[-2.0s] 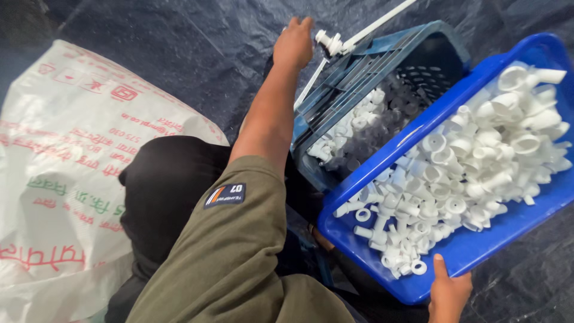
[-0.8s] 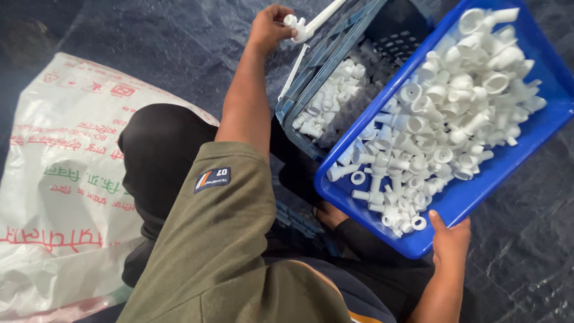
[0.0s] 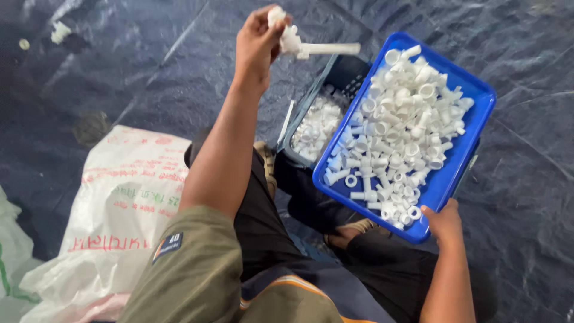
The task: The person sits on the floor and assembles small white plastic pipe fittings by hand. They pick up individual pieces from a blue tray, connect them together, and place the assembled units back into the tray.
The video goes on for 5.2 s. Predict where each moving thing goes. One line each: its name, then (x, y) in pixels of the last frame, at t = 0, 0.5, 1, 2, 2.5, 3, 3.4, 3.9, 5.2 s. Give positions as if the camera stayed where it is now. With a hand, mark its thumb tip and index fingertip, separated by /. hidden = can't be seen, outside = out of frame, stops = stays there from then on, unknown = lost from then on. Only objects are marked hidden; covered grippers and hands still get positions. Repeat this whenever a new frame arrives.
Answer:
blue plastic tray: (405, 136) (419, 124) (419, 124) (430, 168) (437, 193) (397, 162) (363, 162) (354, 165) (322, 152)
white plastic tap with long spout: (305, 48) hidden hidden (240, 96) (240, 96) hidden hidden hidden hidden
right hand: (424, 209)/(446, 202) (429, 202)/(448, 196) (430, 199)/(446, 191) (447, 239)/(457, 231) (449, 251)/(460, 243) (415, 227)/(425, 221) (459, 230)/(455, 225) (443, 215)/(434, 212) (438, 227)/(433, 227)

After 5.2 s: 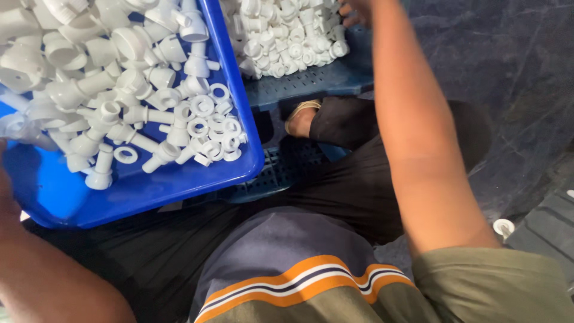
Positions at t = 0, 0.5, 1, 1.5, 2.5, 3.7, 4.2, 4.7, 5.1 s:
blue plastic tray: (103, 76) (100, 80) (95, 69) (85, 59) (45, 10) (64, 13) (70, 4) (73, 10) (62, 4)
left hand: (11, 150)/(24, 144) (14, 147)/(20, 132) (2, 133)/(18, 133) (1, 128)/outside outside (10, 117)/outside (24, 113)/outside (19, 116)/outside (2, 117)/outside
right hand: outside outside/(307, 14) outside/(301, 11) unknown

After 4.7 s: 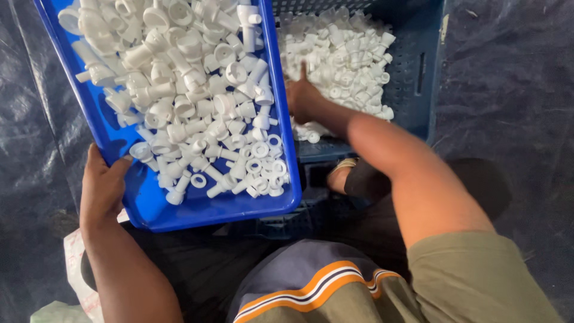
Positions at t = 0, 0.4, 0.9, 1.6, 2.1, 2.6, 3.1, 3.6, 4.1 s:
blue plastic tray: (175, 94) (172, 90) (189, 88) (185, 87) (160, 79) (143, 79) (151, 81) (182, 92) (291, 120)
left hand: (129, 158)/(119, 140) (120, 158)/(107, 143) (128, 152)/(116, 136) (114, 157)/(102, 143) (118, 154)/(106, 139) (121, 155)/(104, 135) (116, 153)/(101, 136) (121, 169)/(107, 149) (200, 164)/(190, 142)
right hand: (292, 110)/(284, 107) (355, 94)/(341, 79) (260, 91)/(253, 79) (330, 90)/(326, 64) (258, 129)/(252, 106) (305, 102)/(301, 85) (334, 89)/(330, 57) (325, 106)/(332, 93) (357, 190)/(363, 178)

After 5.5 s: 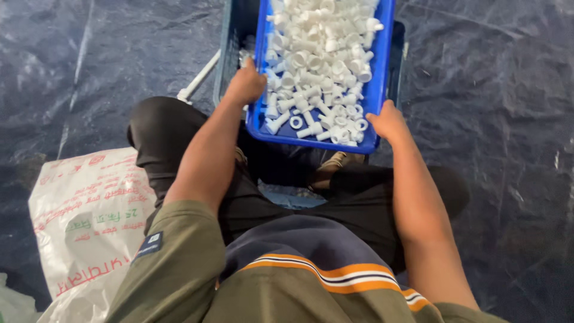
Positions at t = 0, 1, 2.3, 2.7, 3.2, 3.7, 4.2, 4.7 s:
blue plastic tray: (321, 58) (331, 52) (394, 8) stops
white plastic tap body: hidden hidden (264, 101) (263, 87) (285, 82) (360, 73) (350, 73) (351, 73)
small white plastic tap handle: hidden hidden (187, 113) (200, 104) (250, 85) (327, 67) (330, 73) (331, 73)
left hand: (263, 74)/(250, 65) (262, 85)/(245, 69) (227, 85)/(226, 85) (219, 91)/(214, 86) (260, 88)/(260, 79) (331, 75)/(330, 62) (335, 82)/(334, 70) (336, 77)/(332, 71)
right hand: (368, 116)/(385, 109) (370, 118)/(392, 102) (261, 119)/(255, 113) (266, 108)/(261, 98) (283, 94)/(280, 73) (359, 83)/(361, 62) stops

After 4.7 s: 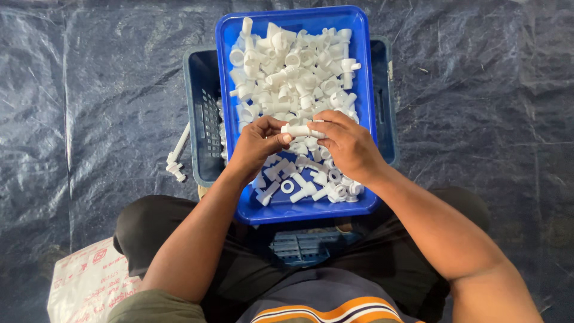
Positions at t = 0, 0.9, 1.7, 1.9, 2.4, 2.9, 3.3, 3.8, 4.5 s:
left hand: (290, 137)/(288, 127) (274, 119)/(277, 118) (288, 138)/(286, 123) (288, 134)/(290, 129) (293, 140)/(289, 127) (292, 137)/(292, 132) (291, 136)/(294, 128) (295, 144)/(294, 124) (298, 148)/(298, 126)

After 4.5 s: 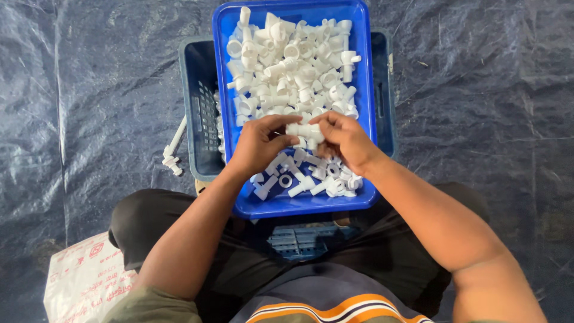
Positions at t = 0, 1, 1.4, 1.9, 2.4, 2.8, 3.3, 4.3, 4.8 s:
white plastic tap body: (307, 131) (209, 129) hidden hidden hidden hidden hidden hidden hidden
white plastic tap body: hidden hidden hidden (328, 126) (328, 132) (311, 138) (309, 137) (299, 132) (301, 132)
small white plastic tap handle: hidden hidden hidden hidden hidden (296, 155) (287, 140) (281, 129) (278, 128)
left hand: (298, 142)/(299, 119) (213, 126)/(196, 113) (284, 167)/(285, 162) (304, 178)/(306, 176) (282, 169)/(281, 169) (292, 160)/(290, 157) (294, 151)/(290, 134) (281, 132)/(285, 122) (281, 138)/(282, 122)
right hand: (318, 130)/(310, 126) (326, 146)/(323, 132) (309, 165)/(303, 154) (328, 136)/(324, 119) (325, 138)/(331, 123) (316, 144)/(314, 130) (316, 145)/(313, 130) (306, 149)/(305, 129) (305, 147)/(304, 126)

